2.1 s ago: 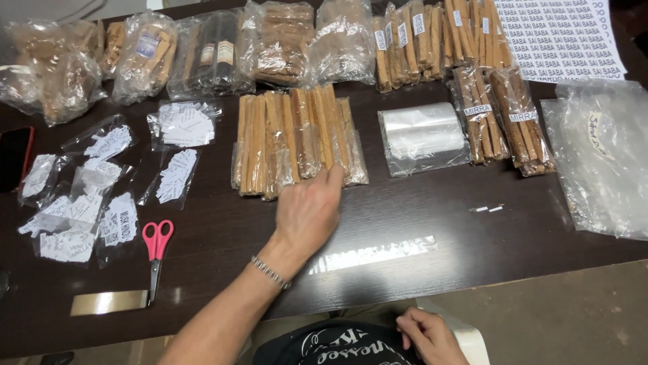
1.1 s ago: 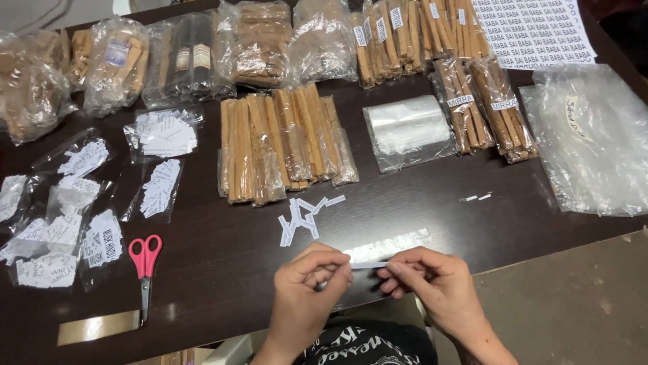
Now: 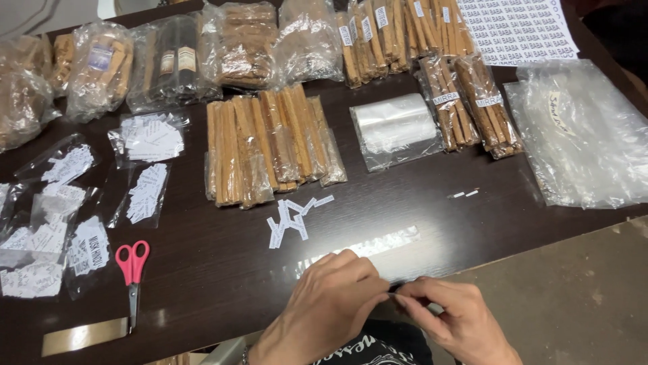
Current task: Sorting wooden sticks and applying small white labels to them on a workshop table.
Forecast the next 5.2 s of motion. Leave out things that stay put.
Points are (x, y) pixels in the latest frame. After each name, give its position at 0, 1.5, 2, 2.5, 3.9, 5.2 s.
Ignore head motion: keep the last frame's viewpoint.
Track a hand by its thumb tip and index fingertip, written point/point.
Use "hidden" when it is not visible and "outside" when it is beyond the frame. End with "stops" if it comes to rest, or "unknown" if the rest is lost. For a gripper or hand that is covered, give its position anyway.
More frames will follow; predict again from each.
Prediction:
small white paper label: (391, 294) (401, 235) (404, 235) (396, 240) stops
left hand: (385, 298)/(385, 289) (399, 234)/(391, 219) (361, 253)/(400, 232) (373, 256)/(388, 240) (302, 191)/(333, 180) (344, 223)/(367, 223)
right hand: (400, 302)/(400, 299) (404, 275)/(409, 232) (406, 274)/(412, 231) (389, 292)/(397, 235) (420, 237)/(427, 239) (443, 233)/(440, 229)

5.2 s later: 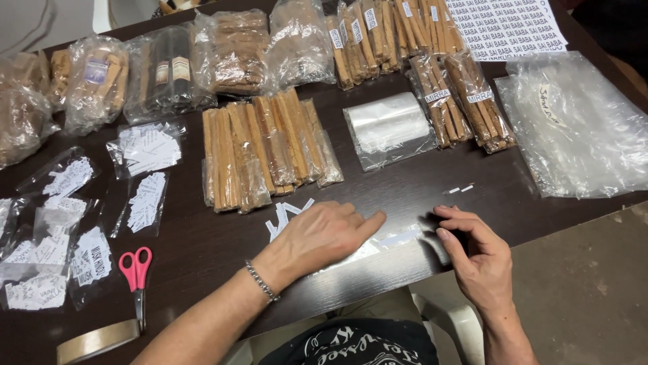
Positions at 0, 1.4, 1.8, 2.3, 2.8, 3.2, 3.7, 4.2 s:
small white paper label: hidden hidden hidden (377, 238) (340, 326) (351, 315) (363, 302) (355, 251)
left hand: (344, 225)/(367, 223) (351, 196)/(346, 213) (345, 198)/(357, 205) (369, 241)/(355, 214) (346, 333)/(345, 315) (346, 316)/(357, 320) (354, 299)/(362, 297) (342, 245)/(346, 229)
right hand: (442, 231)/(439, 227) (448, 231)/(443, 228) (446, 231)/(441, 229) (399, 259)/(399, 232) (355, 322)/(350, 326) (364, 321)/(357, 321) (376, 303)/(370, 304) (394, 280)/(401, 246)

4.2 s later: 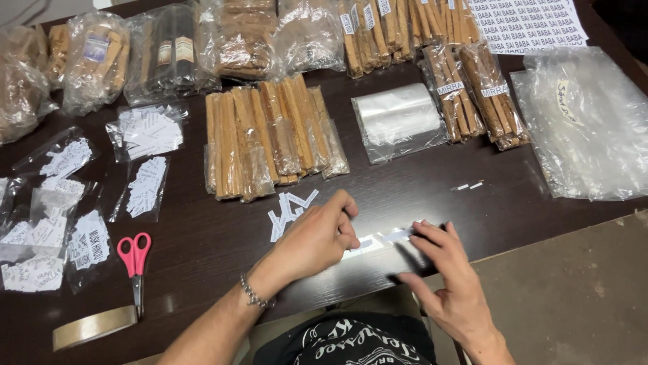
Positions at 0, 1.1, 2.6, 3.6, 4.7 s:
small white paper label: (362, 244) (308, 261) (367, 243) stops
left hand: (350, 238)/(354, 221) (325, 264)/(331, 213) (353, 236)/(359, 212) (336, 261)/(361, 247) (303, 183)/(326, 164)
right hand: (402, 275)/(411, 240) (395, 280)/(411, 233) (368, 294)/(376, 243) (371, 288)/(377, 241) (391, 273)/(395, 223)

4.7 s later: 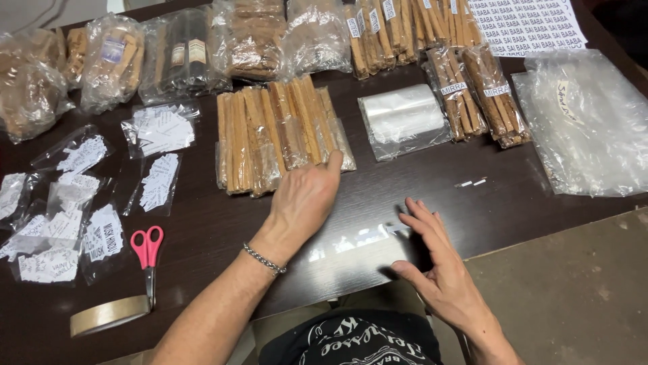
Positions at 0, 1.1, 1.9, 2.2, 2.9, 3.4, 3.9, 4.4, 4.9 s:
small white paper label: hidden hidden (372, 197) (388, 235) (383, 272) (368, 285) (365, 288) (357, 288) (354, 287)
left hand: (309, 178)/(332, 159) (347, 189)/(364, 192) (367, 198)/(369, 180) (382, 237)/(387, 215) (374, 274)/(378, 290) (356, 289)/(351, 297) (361, 297)/(361, 304) (349, 296)/(339, 277) (346, 287)/(330, 264)
right hand: (394, 263)/(399, 215) (427, 248)/(426, 215) (426, 244)/(427, 216) (390, 244)/(395, 222) (385, 276)/(388, 275) (402, 273)/(391, 249) (371, 289)/(374, 259) (366, 290)/(371, 246) (367, 301)/(359, 283)

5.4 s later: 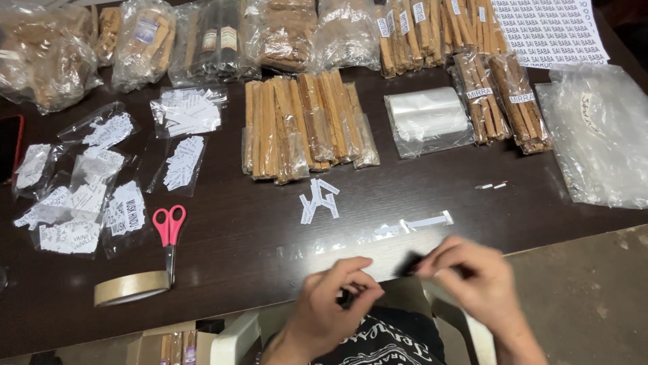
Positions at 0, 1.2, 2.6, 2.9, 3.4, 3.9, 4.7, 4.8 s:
left hand: (379, 291)/(372, 267) (326, 171)/(341, 172) (358, 228)/(354, 243) (359, 230)/(347, 243) (356, 228)/(350, 243) (342, 236)/(345, 223) (340, 246)/(355, 239) (344, 250)/(356, 231)
right hand: (424, 271)/(429, 273) (494, 214)/(509, 186) (403, 247)/(411, 218) (374, 274)/(382, 224) (367, 288)/(367, 230) (369, 283)/(368, 231) (362, 289)/(364, 233) (357, 286)/(361, 234)

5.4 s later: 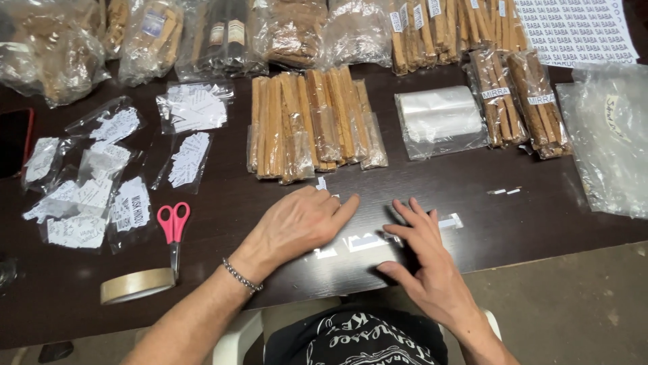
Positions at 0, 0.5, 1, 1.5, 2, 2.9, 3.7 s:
small white paper label: hidden (336, 189) (375, 228) (366, 234) (332, 245) (333, 247) (332, 250)
left hand: (326, 202)/(351, 199) (336, 184)/(323, 165) (368, 224)/(361, 200) (353, 230)/(358, 237) (328, 241)/(315, 257) (330, 242)/(310, 254) (312, 259)/(332, 250)
right hand: (381, 265)/(382, 228) (408, 246)/(409, 222) (379, 238)/(379, 218) (384, 236)/(380, 233) (379, 259)/(378, 239) (339, 301)/(338, 245) (337, 297)/(333, 240)

